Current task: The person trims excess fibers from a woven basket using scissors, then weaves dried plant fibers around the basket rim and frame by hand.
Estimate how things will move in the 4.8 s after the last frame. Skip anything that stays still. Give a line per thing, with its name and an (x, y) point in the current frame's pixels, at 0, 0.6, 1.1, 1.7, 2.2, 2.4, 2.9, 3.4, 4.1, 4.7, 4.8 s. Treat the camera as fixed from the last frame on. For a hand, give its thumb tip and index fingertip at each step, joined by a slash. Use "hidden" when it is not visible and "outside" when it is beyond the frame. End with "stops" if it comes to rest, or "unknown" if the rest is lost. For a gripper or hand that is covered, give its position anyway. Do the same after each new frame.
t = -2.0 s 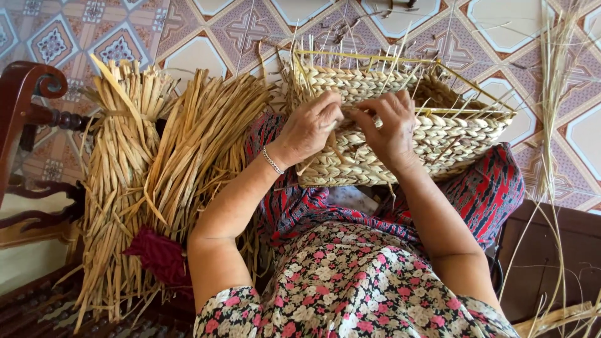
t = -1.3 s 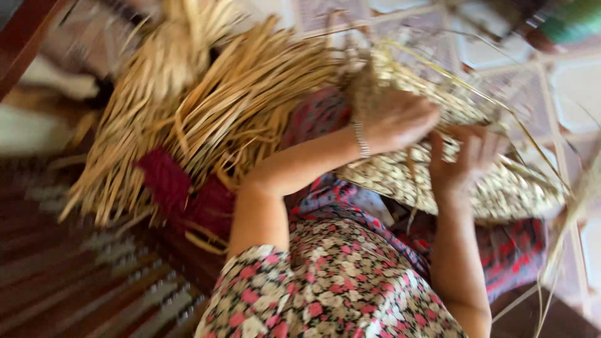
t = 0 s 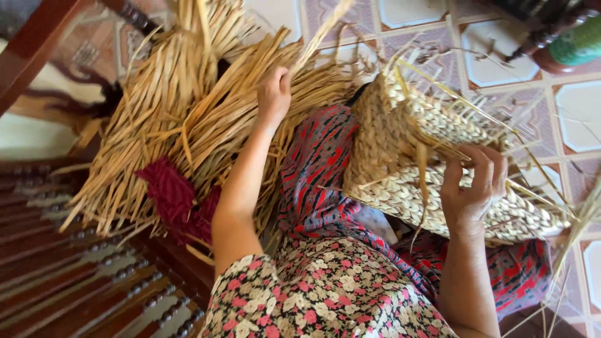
rectangular woven basket: (441, 160) (487, 186) (492, 188) (497, 189) (496, 189) (488, 190) (492, 193) (489, 189) (486, 189) (486, 190) (478, 187)
dried plant fiber strand: (317, 39) (482, 200) (506, 218) (533, 239) (538, 241) (532, 240) (540, 244) (533, 252) (521, 252) (552, 233) (547, 227)
left hand: (288, 75)/(287, 76) (397, 161)/(402, 155) (435, 140)/(444, 127) (425, 153)/(417, 153) (440, 129)/(458, 121) (424, 137)/(432, 136) (415, 159)/(448, 152) (435, 156)/(439, 148) (441, 136)/(452, 131) (432, 161)/(436, 157) (428, 157)/(430, 155)
right hand: (458, 158)/(461, 155) outside/(582, 194) unknown

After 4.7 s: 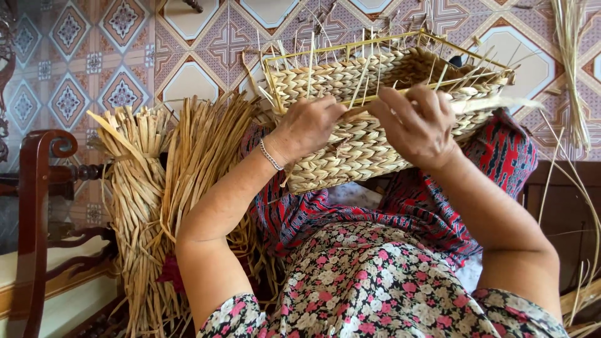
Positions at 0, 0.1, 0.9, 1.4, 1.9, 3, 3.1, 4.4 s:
rectangular woven basket: (380, 113) (380, 113) (382, 115) (380, 111) (380, 114) (371, 113) (368, 110) (349, 104)
dried plant fiber strand: (460, 106) (460, 101) (445, 113) (447, 122) (460, 112) (400, 115) (392, 113) (380, 99)
left hand: (338, 117)/(338, 112) (336, 115)/(336, 113) (332, 120)/(326, 126) (334, 93)/(342, 63) (341, 119)/(351, 107) (326, 89)/(332, 86) (321, 90)/(330, 88) (193, 101)/(190, 89)
right hand: (376, 107)/(378, 102) (375, 102)/(385, 99) (351, 106)/(368, 101) (352, 138)/(364, 114) (380, 101)/(387, 109) (371, 103)/(387, 91) (366, 120)/(379, 104) (400, 108)/(405, 110)

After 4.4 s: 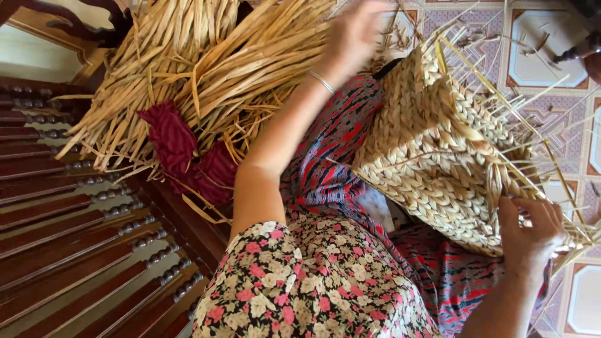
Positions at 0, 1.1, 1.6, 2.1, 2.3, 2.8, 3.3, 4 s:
rectangular woven basket: (451, 155) (468, 181) (468, 181) (466, 189) (462, 183) (466, 191) (463, 188) (458, 184)
dried plant fiber strand: (495, 183) (487, 221) (487, 221) (487, 221) (487, 221) hidden hidden hidden
dried plant fiber strand: hidden (384, 121) (495, 171) outside (570, 221) (577, 261) (587, 261) (553, 230)
left hand: (366, 30)/(379, 18) (334, 108)/(334, 105) (330, 103)/(322, 100) (473, 167)/(490, 159) (499, 179)/(525, 167) (489, 196)/(485, 192) (512, 162)/(551, 156) (482, 200)/(489, 188)
right hand: (511, 208)/(514, 213) (467, 158)/(475, 129) outside unknown

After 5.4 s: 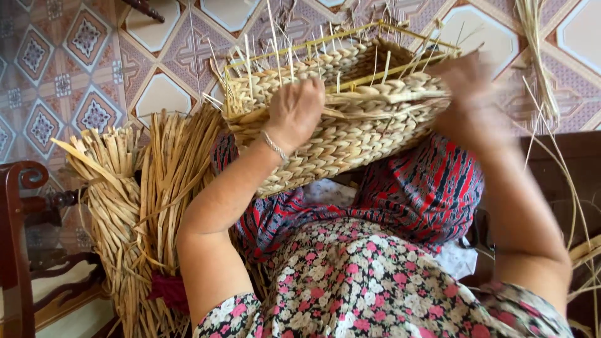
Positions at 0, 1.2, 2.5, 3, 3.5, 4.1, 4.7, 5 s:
dried plant fiber strand: (390, 101) (409, 102) (413, 104) (418, 107) (450, 94) (409, 102) (405, 89) (404, 88)
left hand: (303, 92)/(307, 91) (318, 113)/(318, 116) (343, 100)/(341, 93) (343, 89)/(337, 86) (341, 85)/(339, 86) (340, 85)/(342, 89) (344, 100)/(348, 102) (343, 105)/(348, 102)
right hand: (432, 107)/(430, 82) (339, 99)/(350, 89) (362, 87)/(371, 88) (378, 102)/(392, 106) (488, 99)/(498, 93) (397, 123)/(401, 115) (414, 74)/(409, 71) (366, 98)/(361, 95)

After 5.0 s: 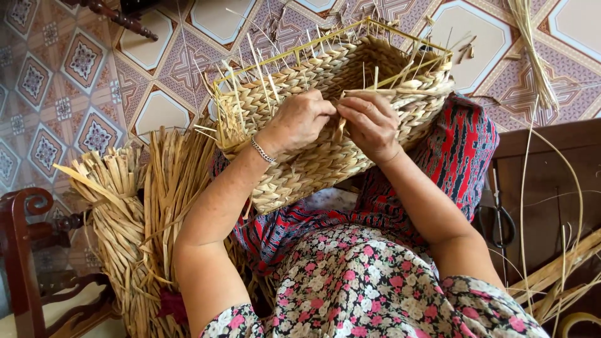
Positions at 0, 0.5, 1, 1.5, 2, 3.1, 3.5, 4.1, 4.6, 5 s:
dried plant fiber strand: (385, 94) (385, 101) (384, 100) (360, 110) (310, 89) (278, 71) (323, 109) (345, 100) (354, 102) (348, 107)
left hand: (328, 115)/(332, 111) (317, 44)/(318, 44) (331, 110)/(341, 105) (322, 89)/(314, 95) (283, 70)/(278, 59) outside/(215, 11) (334, 98)/(310, 114) (353, 89)/(349, 88) (346, 107)/(354, 92) (346, 101)/(350, 87)
right hand: (348, 108)/(342, 106) (348, 118)/(341, 116) (350, 123)/(339, 115) (378, 105)/(381, 98) (361, 120)/(363, 110) (360, 124)/(368, 111) (358, 123)/(363, 118) (353, 143)/(355, 129) (367, 99)/(369, 92) (360, 103)/(357, 86)

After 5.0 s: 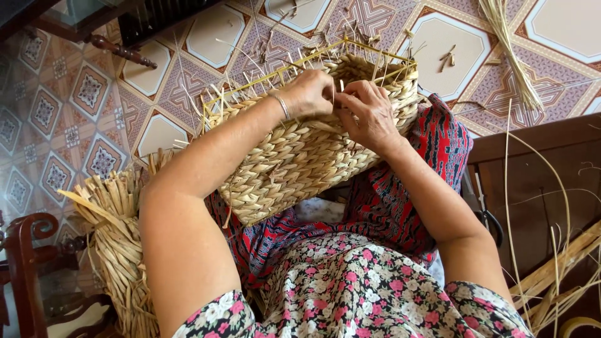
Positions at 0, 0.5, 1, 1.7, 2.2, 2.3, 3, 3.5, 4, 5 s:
rectangular woven basket: (308, 130) (305, 131) (305, 131) (306, 132) (305, 130) (304, 128) (292, 119) (293, 113) (297, 106) (302, 112)
dried plant fiber strand: (331, 117) (326, 108) (325, 111) (352, 129) (373, 106) (372, 104) hidden hidden hidden hidden
left hand: (329, 112)/(333, 98) (314, 100)/(318, 96) (267, 128)/(246, 78) (287, 126)/(273, 128) (281, 124)/(265, 130) (281, 121)/(267, 131) (232, 101)/(227, 101) (252, 90)/(247, 95) (255, 81)/(248, 92) (194, 166)/(187, 169)
right hand: (341, 113)/(337, 97) (336, 100)/(335, 101) (319, 73)/(313, 79) (367, 130)/(384, 135) (431, 82)/(449, 87) (426, 74)/(435, 80) (422, 90)/(424, 101) (418, 68)/(419, 79) (413, 67)/(415, 76) (401, 99)/(403, 93)

